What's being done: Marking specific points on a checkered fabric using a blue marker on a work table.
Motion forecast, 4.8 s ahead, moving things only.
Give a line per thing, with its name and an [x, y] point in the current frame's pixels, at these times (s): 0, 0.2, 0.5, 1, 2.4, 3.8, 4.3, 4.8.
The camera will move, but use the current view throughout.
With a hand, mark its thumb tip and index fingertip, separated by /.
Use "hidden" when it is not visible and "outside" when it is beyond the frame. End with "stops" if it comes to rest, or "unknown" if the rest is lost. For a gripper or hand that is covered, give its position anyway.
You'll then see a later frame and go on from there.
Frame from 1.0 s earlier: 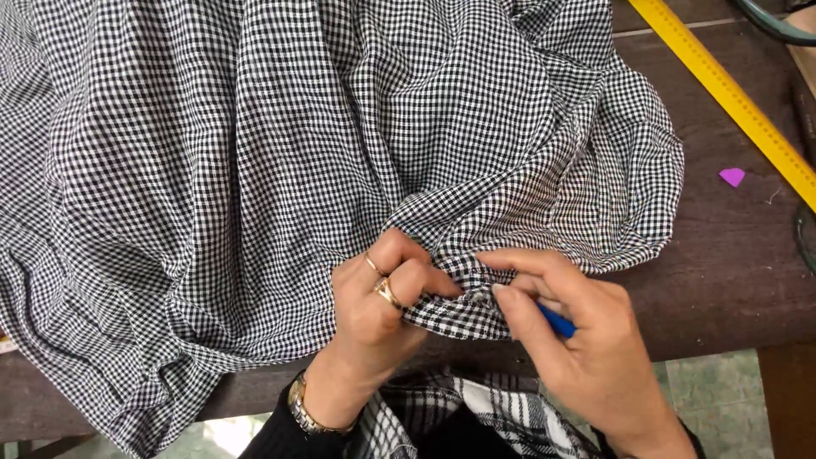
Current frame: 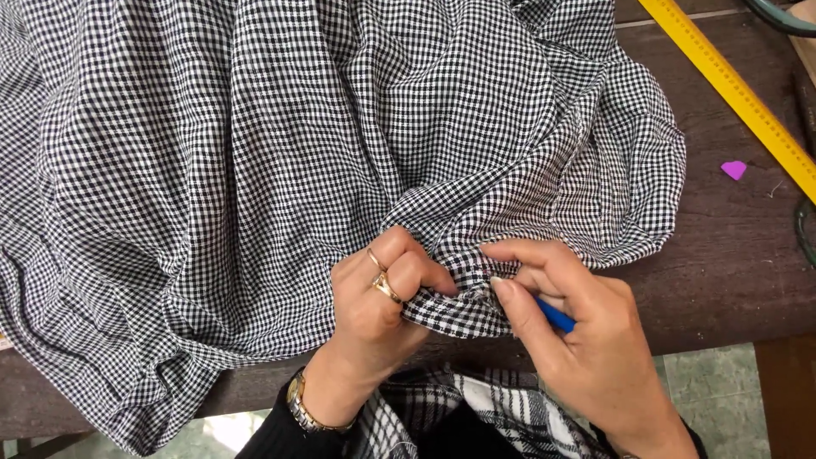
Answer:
blue pen-shaped tool: [548, 311] [547, 311] [559, 308] [547, 306] [565, 310] [538, 316] [536, 314] [557, 297]
left hand: [424, 259]/[443, 284] [422, 254]/[442, 284] [420, 262]/[440, 285] [419, 259]/[442, 284] [409, 253]/[423, 298] [440, 259]/[446, 288] [470, 270]/[446, 288] [419, 277]/[446, 291]
right hand: [497, 287]/[483, 254] [498, 286]/[483, 258] [506, 278]/[496, 242] [496, 284]/[484, 255] [518, 275]/[492, 248] [493, 291]/[481, 260] [491, 289]/[480, 256] [512, 268]/[494, 246]

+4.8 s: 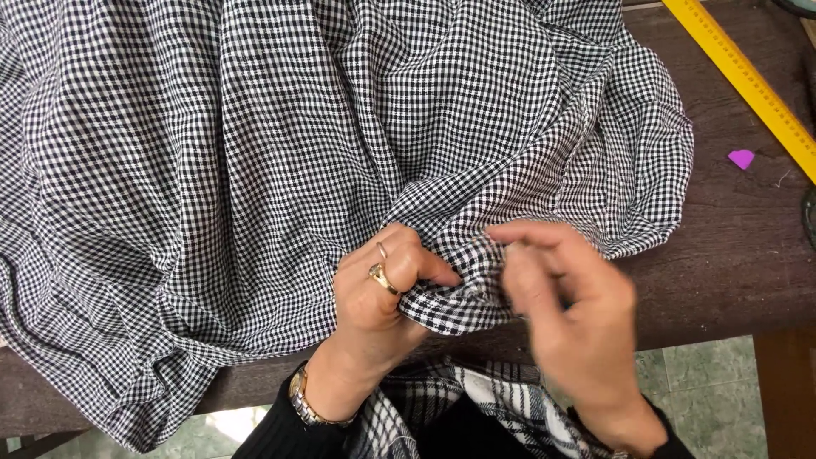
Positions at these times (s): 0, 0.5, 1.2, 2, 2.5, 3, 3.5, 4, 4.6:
blue pen-shaped tool: [558, 289] [578, 273] [567, 268] [571, 317] [566, 315] [554, 313] [550, 313] [560, 300] [572, 284]
left hand: [415, 269]/[442, 283] [442, 242]/[438, 270] [453, 252]/[466, 237] [501, 280]/[477, 270] [500, 277]/[474, 277] [484, 268]/[470, 273] [494, 276]/[471, 277] [495, 272]/[475, 282] [434, 257]/[438, 286]
right hand: [511, 260]/[493, 237] [522, 264]/[516, 237] [523, 255]/[516, 257] [523, 288]/[505, 253] [520, 286]/[504, 254] [515, 280]/[504, 250] [510, 277]/[509, 249] [508, 248]/[490, 248] [501, 303]/[490, 250]

